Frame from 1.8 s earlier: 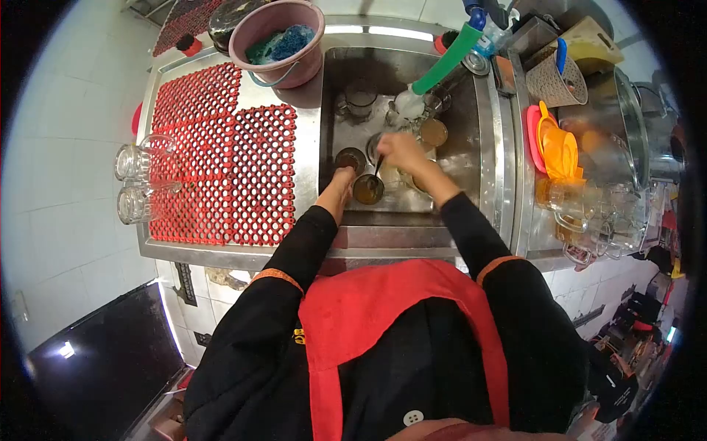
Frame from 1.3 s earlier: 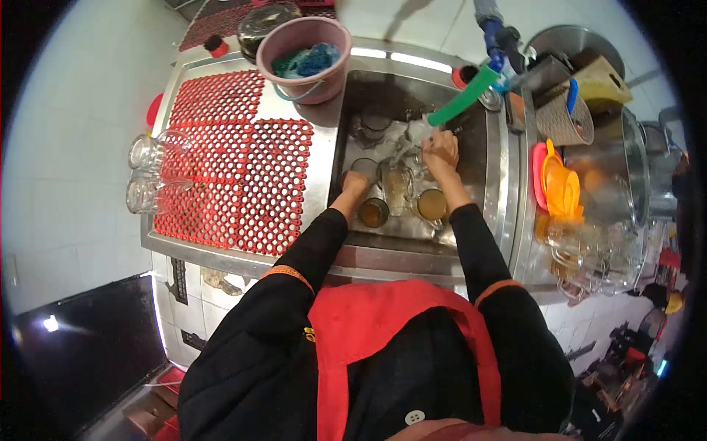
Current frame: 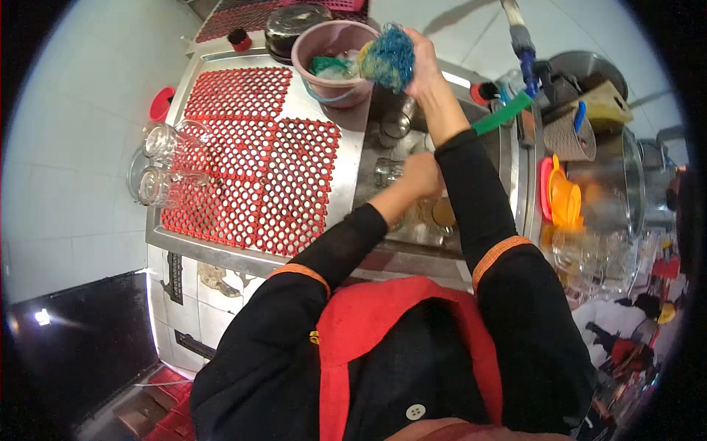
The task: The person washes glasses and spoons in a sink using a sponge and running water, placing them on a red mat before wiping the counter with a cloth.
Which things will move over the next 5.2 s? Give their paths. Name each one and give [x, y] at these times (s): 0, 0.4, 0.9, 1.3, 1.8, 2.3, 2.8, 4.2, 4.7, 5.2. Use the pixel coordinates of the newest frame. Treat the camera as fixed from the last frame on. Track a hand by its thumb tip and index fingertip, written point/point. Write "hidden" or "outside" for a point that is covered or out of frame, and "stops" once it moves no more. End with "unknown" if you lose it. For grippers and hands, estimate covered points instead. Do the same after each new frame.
blue mesh scrubbing sponge: [387, 58] [416, 185] [429, 181] [437, 179] [448, 176] [455, 154] [434, 196] [461, 150] [430, 187] [459, 174]
clear glass mug: [395, 173] [402, 205] [417, 199] [421, 199] [449, 193] [446, 186] [423, 175] [384, 196] stops
clear glass mug: [389, 218] [389, 218] [389, 218] [389, 218] [389, 218] [389, 218] [389, 218] [414, 146] [421, 185] [425, 193]
left hand: [441, 172]/[435, 170] [399, 171]/[406, 171] [430, 178]/[435, 176] [436, 183]/[439, 181] [429, 164]/[432, 165] [424, 172]/[428, 164] [407, 150]/[406, 153] [448, 157]/[446, 144] [427, 161]/[427, 166] [446, 182]/[448, 180]
right hand: [402, 26]/[377, 34] [424, 195]/[421, 188] [413, 194]/[411, 193] [406, 193]/[407, 191] [446, 184]/[448, 170] [464, 152]/[462, 145] [428, 175]/[425, 180] [459, 146]/[464, 144] [448, 184]/[444, 175] [429, 187]/[424, 185]

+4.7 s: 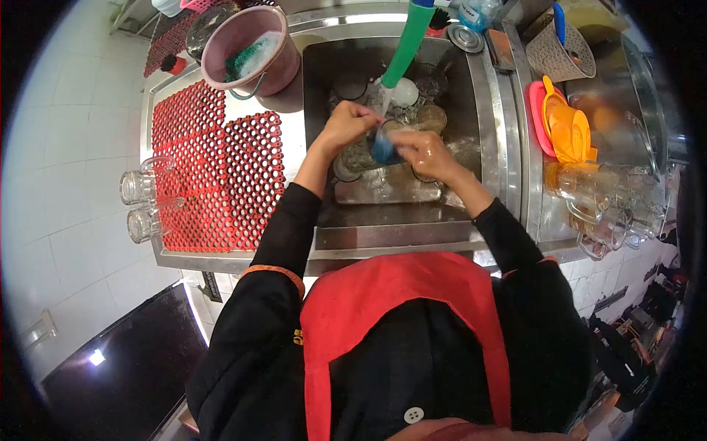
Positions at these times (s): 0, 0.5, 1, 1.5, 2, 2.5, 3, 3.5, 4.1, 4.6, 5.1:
blue mesh scrubbing sponge: [383, 149] [410, 128] [441, 104] [425, 125] [413, 140] [412, 139] [428, 123] [446, 127] [396, 131] [355, 136] [389, 127]
clear glass mug: [371, 150] [374, 159] [414, 140] [389, 136] [364, 124] [355, 137] stops
clear glass mug: [350, 90] [350, 90] [350, 90] [350, 90] [350, 90] [350, 90] [356, 85] [382, 121] [384, 159] [355, 142] [389, 149]
left hand: [374, 120]/[377, 125] [397, 140]/[400, 137] [388, 123]/[396, 115] [360, 98]/[366, 103] [352, 124]/[345, 109] [356, 119]/[344, 117] [345, 82]/[336, 80] [415, 121]/[415, 110] [415, 150]/[423, 145] [405, 161]/[405, 158] [380, 119]/[385, 111]
right hand: [402, 142]/[394, 132] [384, 150]/[379, 148] [435, 109]/[442, 95] [410, 144]/[397, 150] [410, 120]/[399, 127] [413, 122]/[405, 122] [436, 108]/[420, 108] [446, 123]/[443, 112] [383, 177]/[372, 162] [385, 166]/[379, 156] [390, 139]/[398, 127]

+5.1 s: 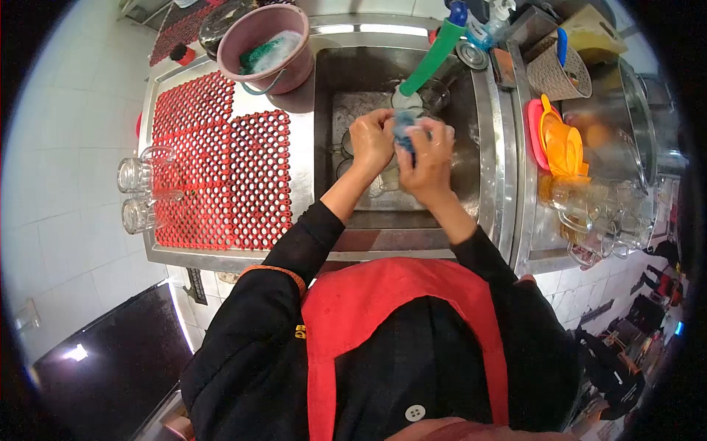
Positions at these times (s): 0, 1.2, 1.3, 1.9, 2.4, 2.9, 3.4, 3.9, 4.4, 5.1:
blue mesh scrubbing sponge: [404, 132] [436, 153] [437, 151] [445, 138] [454, 123] [466, 141] [355, 84] [264, 56] [307, 63] [396, 150]
clear glass mug: [398, 154] [367, 82] [359, 81] [350, 99] stops
bunch of metal spoons: hidden hidden hidden hidden [428, 120] [374, 159] [361, 153] [346, 157] [339, 126] [385, 202]
left hand: [392, 125]/[397, 118] [352, 78]/[346, 75] [356, 82]/[346, 78] [350, 103]/[325, 97] [438, 120]/[439, 118] [373, 129]/[380, 134] [358, 123]/[361, 128] [339, 135]/[348, 134] [343, 110]/[347, 111] [403, 177]/[400, 185]
right hand: [404, 143]/[412, 133] [427, 138]/[420, 110] [415, 134]/[408, 106] [412, 105]/[410, 94] [443, 100]/[450, 100] [473, 117]/[481, 121] [400, 187]/[401, 182] [270, 55]/[273, 50] [290, 48]/[306, 48] [395, 137]/[405, 129]

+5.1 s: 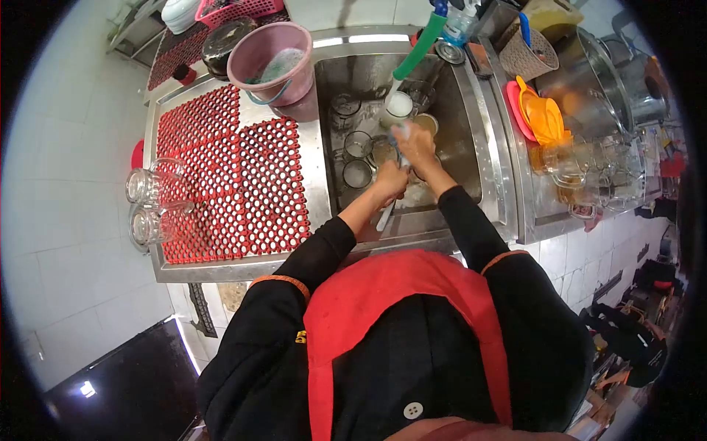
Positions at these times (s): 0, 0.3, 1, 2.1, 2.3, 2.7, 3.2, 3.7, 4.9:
blue mesh scrubbing sponge: [398, 141] [426, 129] [402, 164] [453, 126] [456, 123] [454, 130] [457, 125] hidden [447, 102]
clear glass mug: [397, 108] [397, 108] [397, 108] [389, 105] [391, 102] [411, 113] [368, 122] [403, 136] [435, 145]
bunch of metal spoons: [394, 190] [407, 172] [357, 129] hidden hidden hidden hidden hidden [347, 114]
left hand: [408, 164]/[406, 172] [420, 154]/[418, 165] [360, 109]/[361, 109] [387, 110]/[391, 112] [381, 107]/[388, 110] [407, 89]/[396, 88] [408, 102]/[403, 98] [413, 114]/[415, 115] [407, 120]/[412, 116]
right hand: [395, 129]/[403, 122] [436, 111]/[410, 112] [398, 152]/[402, 151] [459, 112]/[447, 116] [463, 109]/[449, 111] [458, 113]/[447, 113] [456, 117]/[451, 109] [402, 151]/[394, 143] [458, 95]/[452, 91]

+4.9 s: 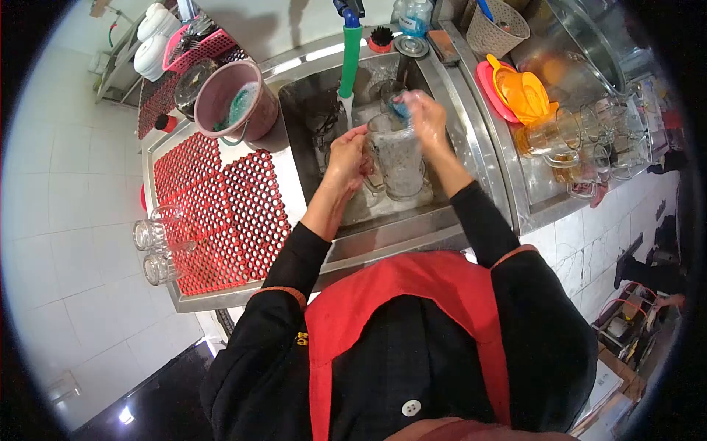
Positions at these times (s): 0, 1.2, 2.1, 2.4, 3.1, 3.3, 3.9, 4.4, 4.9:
blue mesh scrubbing sponge: [399, 108] [391, 106] [383, 151] [390, 154] [410, 160] [423, 163] [438, 156] [428, 134] [351, 172]
clear glass mug: [397, 155] [363, 114] [366, 113] [361, 109] stops
clear glass mug: [372, 162] [372, 162] [372, 162] [372, 162] [371, 158] [374, 156] [374, 142] [355, 128] [353, 171]
left hand: [364, 135]/[369, 129] [349, 124]/[354, 127] [360, 120]/[360, 119] [358, 120]/[351, 113] [387, 186]/[390, 165] [383, 182]/[383, 169] [353, 121]/[354, 127] [374, 123]/[362, 112] [372, 132]/[368, 132]
right hand: [408, 99]/[404, 95] [390, 105]/[392, 94] [385, 160]/[389, 148] [379, 172]/[379, 166] [408, 172]/[417, 163] [414, 175]/[429, 166] [433, 148]/[436, 143] [434, 119]/[424, 119] [366, 165]/[358, 162]

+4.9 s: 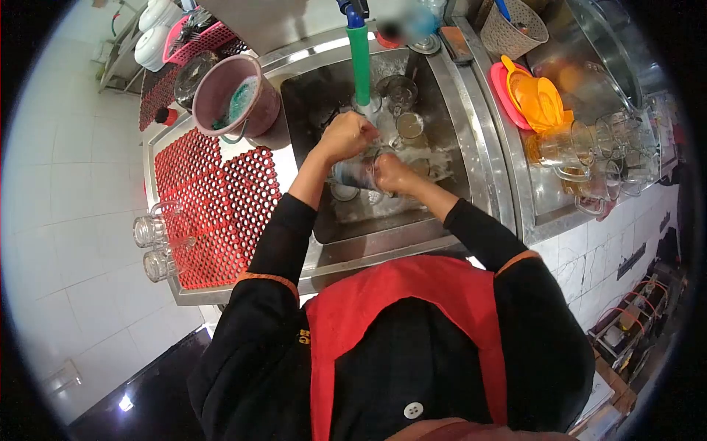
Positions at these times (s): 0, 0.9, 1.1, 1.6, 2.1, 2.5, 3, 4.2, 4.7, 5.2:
blue mesh scrubbing sponge: [353, 174] [406, 110] [401, 124] [414, 144] [424, 158] [430, 167] [429, 149] hidden [411, 91] [402, 104]
clear glass mug: [356, 174] [404, 149] [404, 155] [390, 174] [386, 199] stops
clear glass mug: [414, 169] [414, 169] [414, 169] [414, 169] [412, 171] [406, 160] [404, 130] [402, 143] [400, 131] [406, 140]
left hand: [376, 135]/[373, 134] [372, 117]/[376, 129] [376, 113]/[378, 121] [374, 166]/[379, 158] [373, 198]/[379, 183] [416, 173]/[394, 165] [400, 141]/[387, 128] [392, 140]/[400, 135] [368, 117]/[370, 117] [379, 113]/[382, 116]
right hand: [369, 167]/[362, 163] [415, 90]/[406, 95] [410, 113]/[392, 113] [414, 158]/[420, 153] [419, 162]/[421, 156] [430, 161]/[430, 159] [416, 138]/[422, 136] [384, 132]/[375, 134] [410, 100]/[411, 91] [409, 85]/[398, 89]

